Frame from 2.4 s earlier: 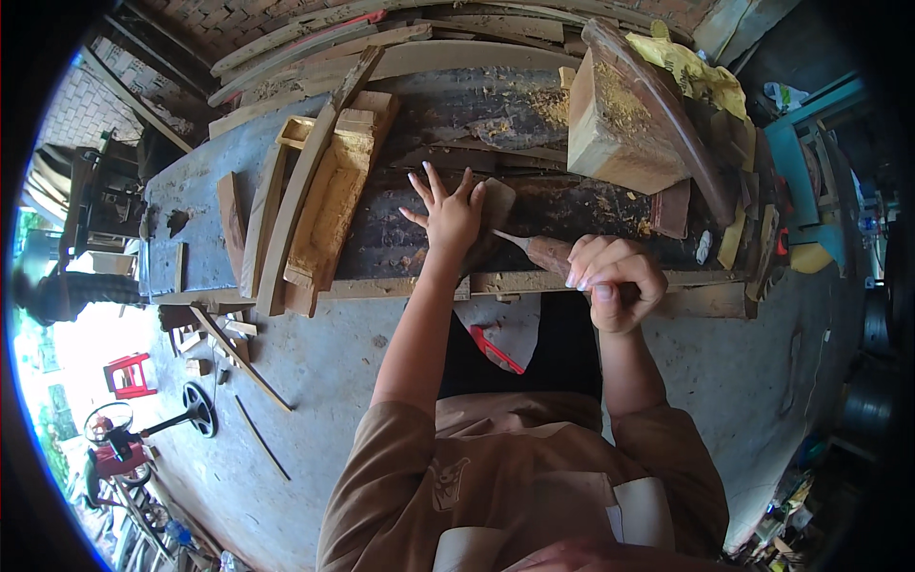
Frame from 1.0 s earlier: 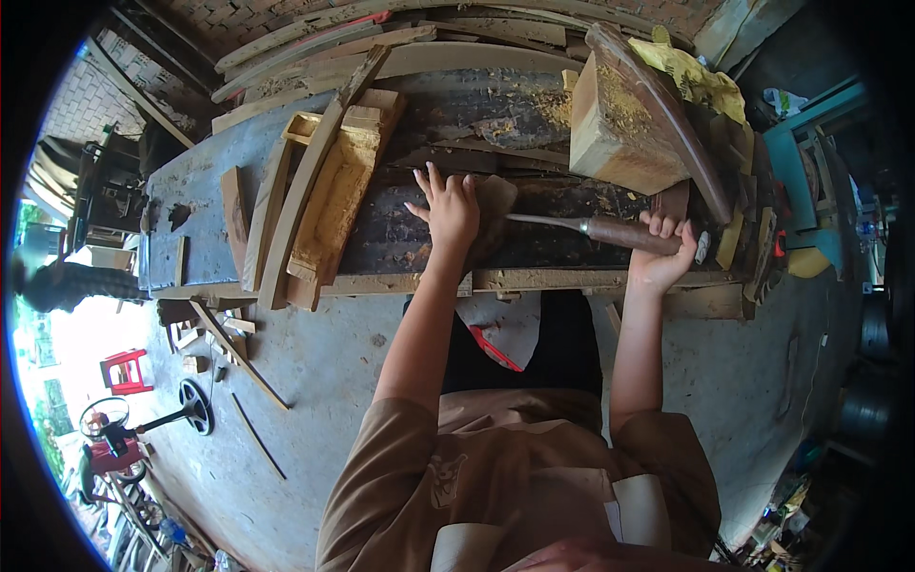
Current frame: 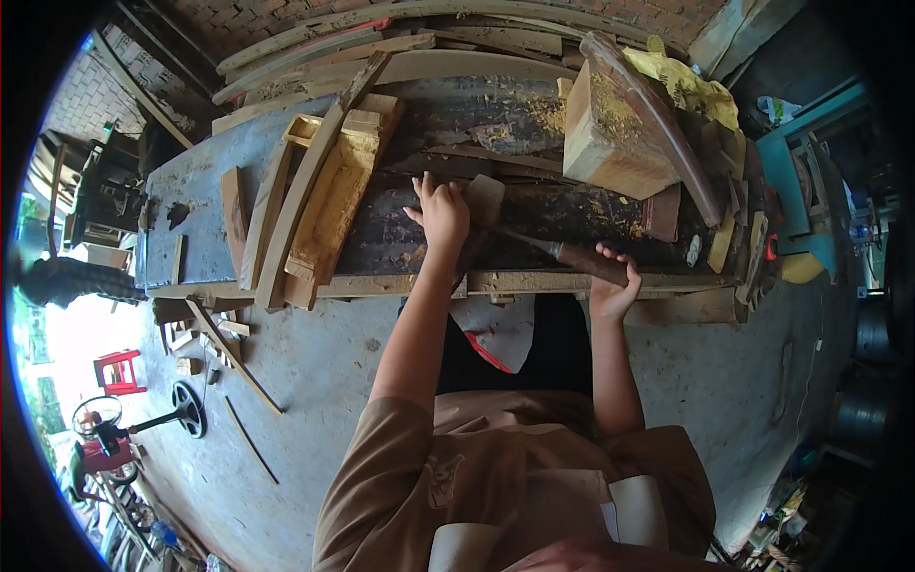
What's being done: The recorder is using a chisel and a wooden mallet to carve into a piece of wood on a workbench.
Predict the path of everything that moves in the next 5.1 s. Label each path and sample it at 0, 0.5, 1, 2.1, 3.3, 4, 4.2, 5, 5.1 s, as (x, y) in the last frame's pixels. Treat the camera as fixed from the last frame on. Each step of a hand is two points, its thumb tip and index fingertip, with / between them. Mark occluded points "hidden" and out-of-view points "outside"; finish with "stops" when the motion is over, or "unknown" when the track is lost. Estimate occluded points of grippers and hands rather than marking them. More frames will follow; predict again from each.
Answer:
wooden-handled chisel: (566, 253) (572, 212) (542, 174) (537, 199) (565, 174) (570, 171) (567, 168) (552, 162) (563, 170)
long wooden mallet: (661, 122) (661, 122) (661, 122) (661, 122) (667, 129) (731, 227) (685, 208) (685, 227) (761, 252)
left hand: (453, 187)/(453, 197) (482, 196)/(462, 204) (488, 198)/(468, 205) (485, 193)/(468, 190) (583, 191)/(572, 166) (583, 185)/(572, 164) (583, 187)/(573, 164) (570, 183)/(561, 163) (579, 189)/(570, 165)
right hand: (633, 265)/(622, 258) (670, 179)/(654, 198) (591, 96)/(587, 125) (555, 145)/(573, 161) (687, 185)/(708, 179) (670, 292)/(687, 277) (668, 295)/(688, 278) (666, 297)/(688, 284) (674, 297)/(694, 279)

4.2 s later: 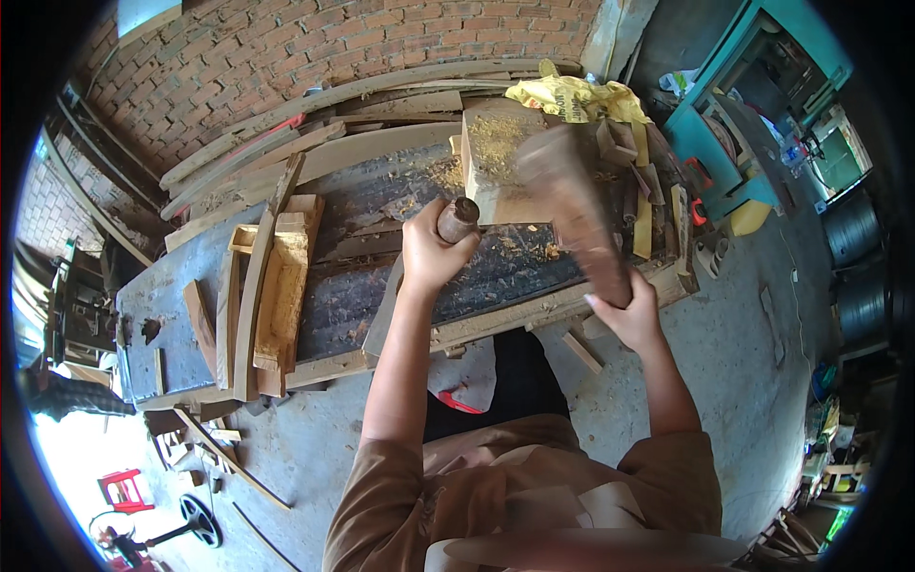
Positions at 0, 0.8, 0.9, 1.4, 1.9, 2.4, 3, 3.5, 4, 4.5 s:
wooden-handled chisel: (455, 222) (442, 220) (453, 224) (448, 223) (447, 224) (445, 235) (433, 256) (438, 274) (425, 302) (444, 307)
long wooden mallet: (579, 214) (586, 231) (666, 222) (576, 186) (524, 130) (537, 139) stops
left hand: (472, 233)/(459, 216) (462, 233)/(450, 218) (470, 235)/(459, 217) (460, 234)/(449, 221) (465, 235)/(453, 222) (472, 245)/(458, 222) (426, 302)/(396, 253) (427, 308)/(408, 251) unknown
right hand: (587, 297)/(602, 275) (587, 299)/(604, 280) (593, 296)/(609, 274) (583, 249)/(602, 232) (539, 159)/(558, 142) (430, 234)/(422, 214) (457, 228)/(448, 227) (476, 264)/(465, 259) (455, 340)/(448, 333) (489, 338)/(486, 328)

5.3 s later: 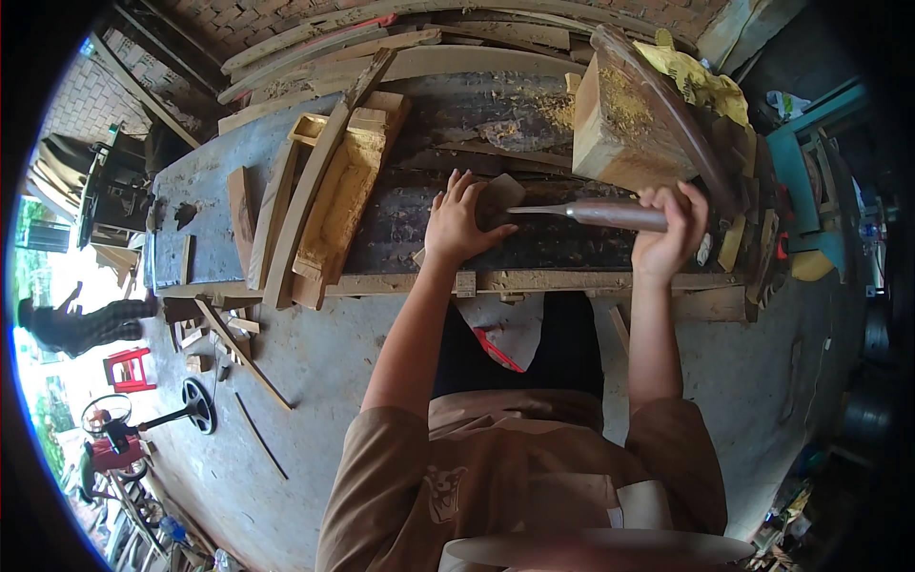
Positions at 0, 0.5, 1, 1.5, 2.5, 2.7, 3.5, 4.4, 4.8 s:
wooden-handled chisel: (593, 212) (577, 186) (557, 162) (544, 188) (566, 182) (576, 179) (619, 177) (626, 196) (628, 203)
long wooden mallet: (675, 112) (675, 112) (675, 112) (675, 112) (675, 112) (675, 112) (686, 177) (675, 231) (672, 249)
small mortised wood piece: (479, 214) (481, 214) (481, 213) (492, 238) (482, 235) stops
left hand: (511, 229)/(480, 181) (515, 231)/(484, 181) (517, 233)/(486, 180) (519, 262)/(516, 203) (580, 228)/(577, 165) (604, 201)/(594, 176) (635, 202)/(625, 182) (636, 213)/(634, 196) (638, 221)/(632, 205)
right hand: (672, 203)/(677, 188) (660, 144)/(653, 149) (619, 94)/(611, 113) (573, 113)/(575, 139) (566, 145)/(538, 105) (599, 161)/(580, 81) (694, 249)/(715, 232) (683, 323)/(699, 300) (669, 326)/(683, 312)

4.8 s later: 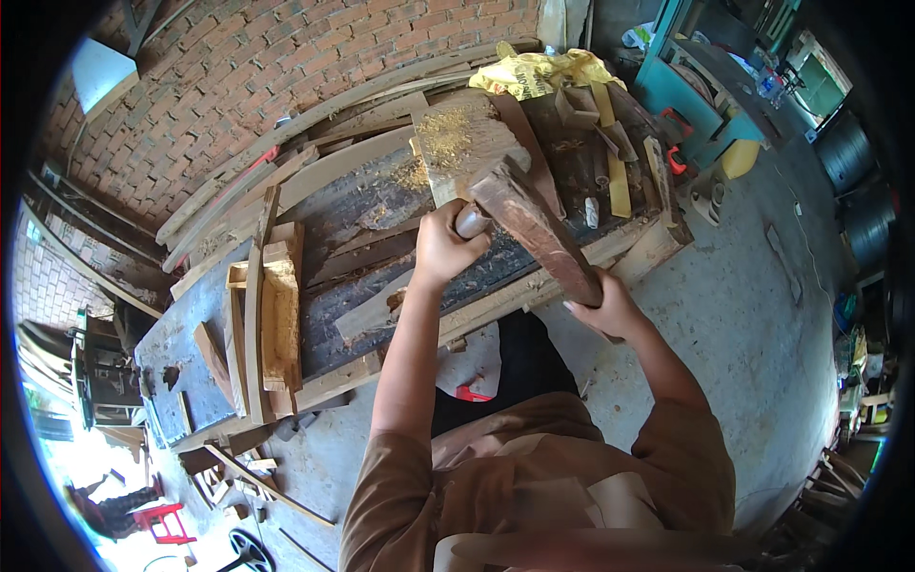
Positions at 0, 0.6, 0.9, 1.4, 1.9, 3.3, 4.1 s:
wooden-handled chisel: (470, 222) (470, 220) (472, 221) (453, 224) (437, 244) (453, 256) (493, 248)
long wooden mallet: (539, 233) (543, 132) (489, 114) (498, 115) stops
left hand: (486, 230)/(476, 221) (487, 233)/(475, 223) (489, 234)/(476, 222) (478, 231)/(462, 213) (413, 312)/(380, 275) (417, 314)/(387, 274) (417, 315)/(388, 277)
right hand: (573, 296)/(580, 277) (565, 187)/(576, 173) (510, 137)/(529, 125) (449, 189)/(430, 191) (471, 172)/(468, 185) (514, 190)/(512, 205) (544, 198)/(539, 206)

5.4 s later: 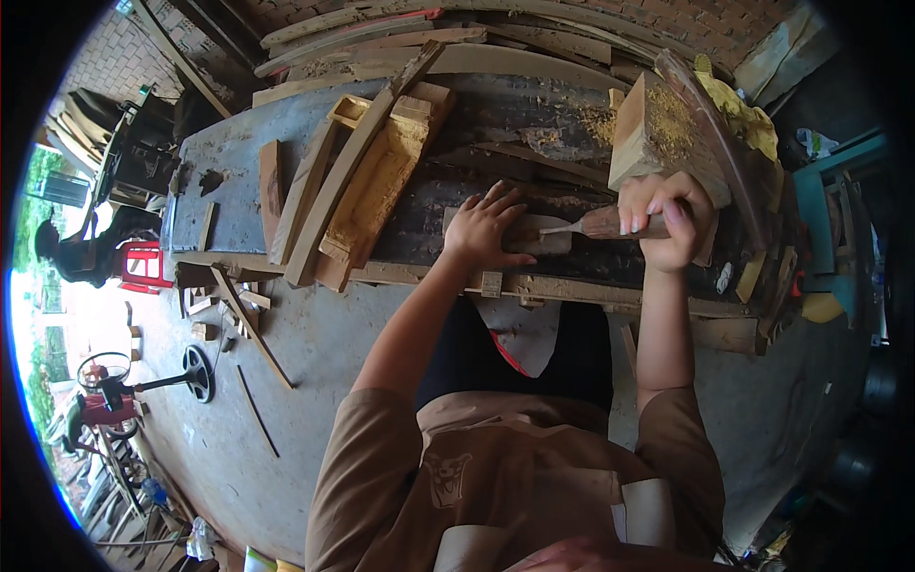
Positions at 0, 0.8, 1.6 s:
wooden-handled chisel: (600, 223) (592, 206) (575, 165)
right hand: (673, 203)/(658, 209) (667, 152)/(630, 171) (610, 80)/(583, 106)

